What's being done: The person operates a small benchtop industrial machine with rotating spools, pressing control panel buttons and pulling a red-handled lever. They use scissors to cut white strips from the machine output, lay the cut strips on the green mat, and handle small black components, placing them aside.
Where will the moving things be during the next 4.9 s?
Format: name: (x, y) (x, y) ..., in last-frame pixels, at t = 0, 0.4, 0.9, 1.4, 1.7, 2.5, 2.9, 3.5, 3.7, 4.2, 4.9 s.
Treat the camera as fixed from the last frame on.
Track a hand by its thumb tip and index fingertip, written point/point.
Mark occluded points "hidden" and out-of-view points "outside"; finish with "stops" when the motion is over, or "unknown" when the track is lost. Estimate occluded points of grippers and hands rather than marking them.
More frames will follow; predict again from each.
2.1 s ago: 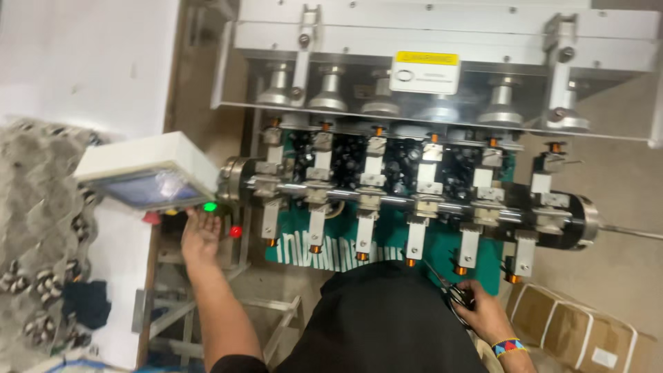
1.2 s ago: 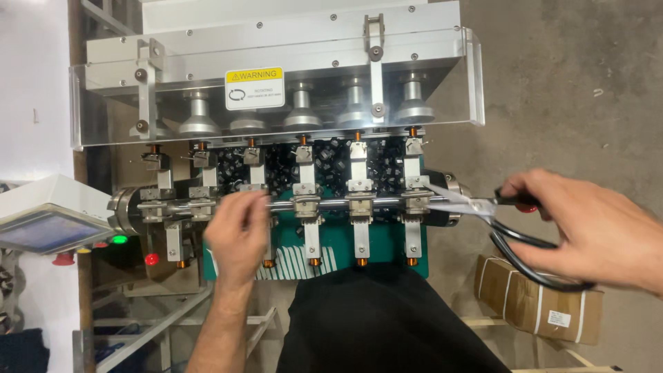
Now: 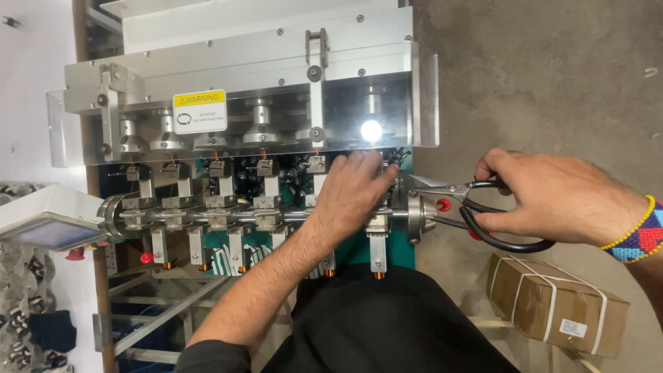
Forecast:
black-handled scissors: (482, 203) (503, 197) (516, 313) (392, 255) (417, 267) hidden hidden hidden (355, 243) stops
left hand: (378, 185)/(390, 167) (379, 161)/(384, 151) (365, 157)/(360, 154) (384, 139)/(381, 134) (404, 130)/(400, 126) (416, 167)/(411, 161) (410, 172)/(407, 168) (359, 172)/(353, 160) (343, 157)/(340, 134) (359, 149)/(363, 138) (400, 156)/(393, 151)
right hand: (481, 220)/(495, 178) (502, 207)/(511, 171) (530, 319)/(512, 291) (394, 267)/(391, 247) (418, 275)/(414, 258) (406, 149)/(408, 168) (391, 156)/(389, 169) (367, 132)/(364, 126) (366, 129)/(362, 121) (370, 135)/(361, 116) (474, 138)/(462, 135)

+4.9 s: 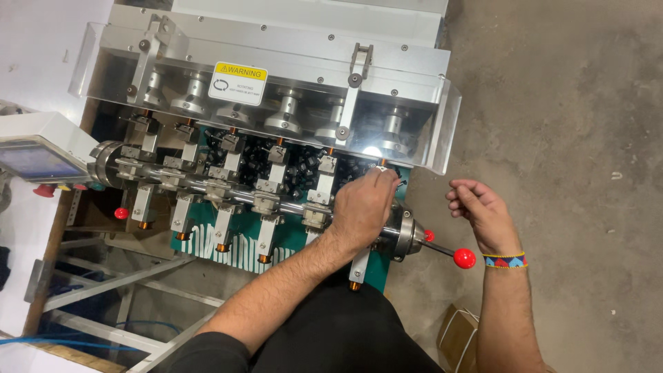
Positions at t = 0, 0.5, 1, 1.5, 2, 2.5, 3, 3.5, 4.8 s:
black-handled scissors: (330, 257) (330, 257) (330, 257) (330, 257) (354, 256) (348, 259) (347, 257) (369, 323) (376, 283)
left hand: (397, 184)/(392, 179) (362, 186)/(362, 180) (311, 178)/(309, 173) (345, 184)/(338, 183) (343, 180)/(336, 181) (304, 253)/(301, 247) (308, 254)/(310, 237) (292, 285)/(291, 275) (325, 155)/(325, 144)
right hand: (463, 189)/(454, 184) (485, 186)/(474, 177) (360, 298)/(362, 295) (335, 252)/(343, 242) (343, 271)/(348, 257) (351, 256)/(350, 240) (351, 262)/(354, 241) (371, 339)/(375, 326) (384, 294)/(379, 261)

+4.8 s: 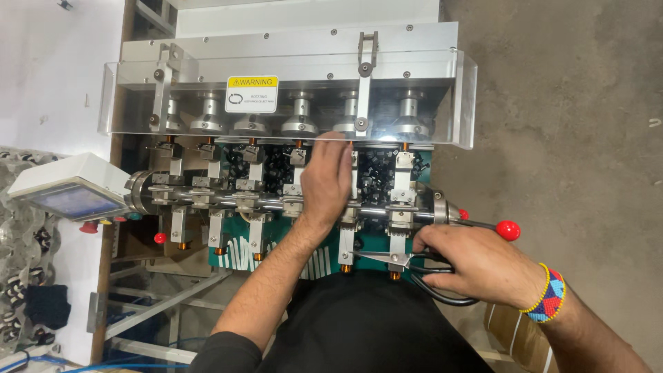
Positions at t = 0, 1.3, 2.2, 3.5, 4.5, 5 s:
black-handled scissors: (420, 269) (357, 198) (380, 242) (342, 200) (294, 255) (299, 257)
left hand: (347, 150)/(345, 140) (299, 170)/(296, 169) (273, 161)/(270, 161) (302, 195)/(302, 192) (234, 158)/(230, 159) (263, 152)/(260, 146)
right hand: (430, 280)/(419, 247) (365, 213)/(376, 180) (383, 254)/(387, 232) (349, 209)/(363, 183) (305, 271)/(302, 235) (310, 273)/(307, 239)

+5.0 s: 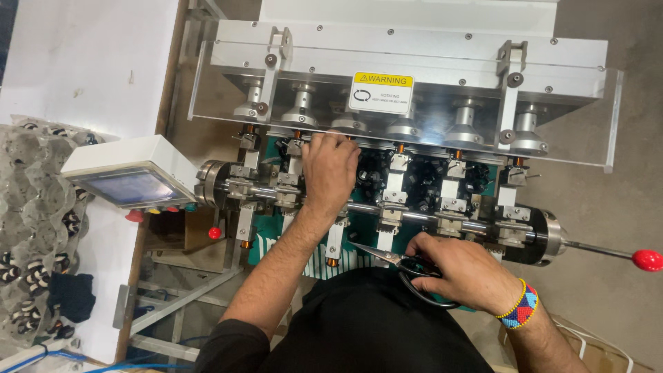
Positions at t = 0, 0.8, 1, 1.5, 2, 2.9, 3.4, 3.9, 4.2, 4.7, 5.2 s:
black-handled scissors: (409, 268) (394, 252) (343, 199) (342, 200) (331, 208) (365, 246) (352, 248) (285, 189) (286, 207) (323, 263) (326, 271)
left hand: (360, 152)/(356, 146) (284, 156)/(277, 153) (303, 165)/(294, 162) (300, 162)/(295, 163) (293, 146)/(287, 144) (286, 156)/(282, 154) (321, 170)/(320, 160) (256, 158)/(249, 157) (256, 147)/(252, 146) (243, 137)/(241, 136) (240, 148)/(228, 136)
right hand: (416, 285)/(409, 248) (394, 280)/(405, 235) (341, 220)/(357, 185) (338, 212)/(355, 184) (334, 221)/(340, 193) (365, 261)/(366, 227) (351, 264)/(356, 231) (280, 202)/(291, 171) (285, 219)/(290, 191) (324, 278)/(329, 247) (330, 285)/(334, 255)

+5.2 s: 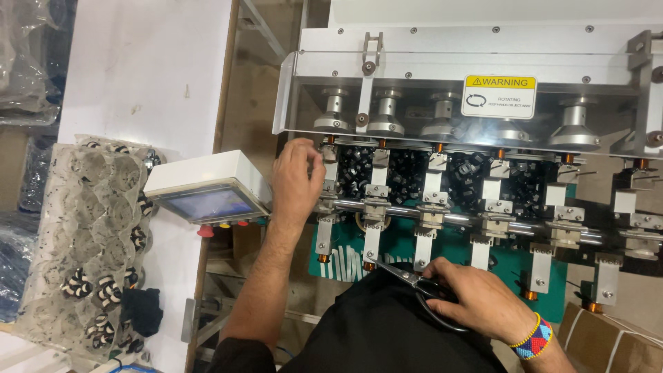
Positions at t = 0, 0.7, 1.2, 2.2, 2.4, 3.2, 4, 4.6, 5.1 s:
black-handled scissors: (421, 286) (422, 292) (424, 302) (452, 310) (494, 324) (495, 263) stops
left hand: (323, 159)/(311, 147) (341, 162)/(328, 145) (328, 139)/(328, 135) (352, 170)/(348, 169) (447, 195)/(438, 179) (384, 263)/(392, 278) (449, 183)/(455, 166) (470, 174)/(476, 159) (469, 166)/(472, 152)
right hand: (428, 302)/(426, 269) (431, 307)/(426, 275) (431, 318)/(428, 287) (455, 326)/(453, 290) (509, 345)/(506, 315) (554, 305)/(544, 296) (477, 188)/(483, 191) (494, 182)/(496, 167) (475, 163)/(475, 153)

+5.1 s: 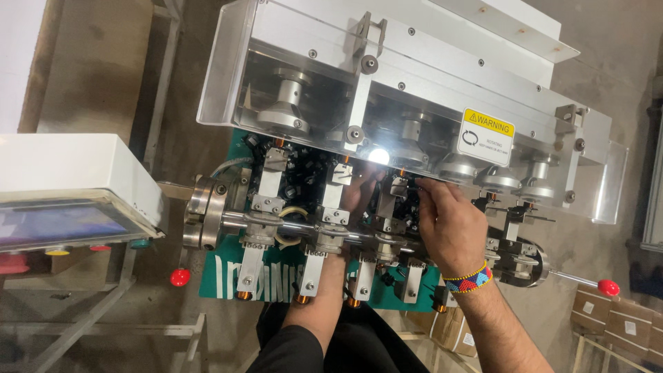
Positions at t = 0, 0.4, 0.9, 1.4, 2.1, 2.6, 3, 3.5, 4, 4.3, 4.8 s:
left hand: (383, 180)/(385, 165) (368, 181)/(374, 171) (352, 174)/(372, 173) (301, 261)/(309, 260) (229, 275)/(229, 274) (153, 263)/(127, 246) (182, 252)/(136, 235) (195, 254)/(133, 236) (178, 259)/(146, 247) (220, 265)/(208, 252) (462, 276)/(458, 264)
right hand: (421, 192)/(420, 181) (378, 181)/(387, 168) (398, 166)/(402, 167) (422, 180)/(419, 178) (395, 200)/(397, 197) (371, 192)/(374, 188) (365, 198)/(368, 196) (364, 200)/(367, 200) (361, 199)/(363, 198) (357, 199)/(360, 201) (369, 262)/(381, 242)

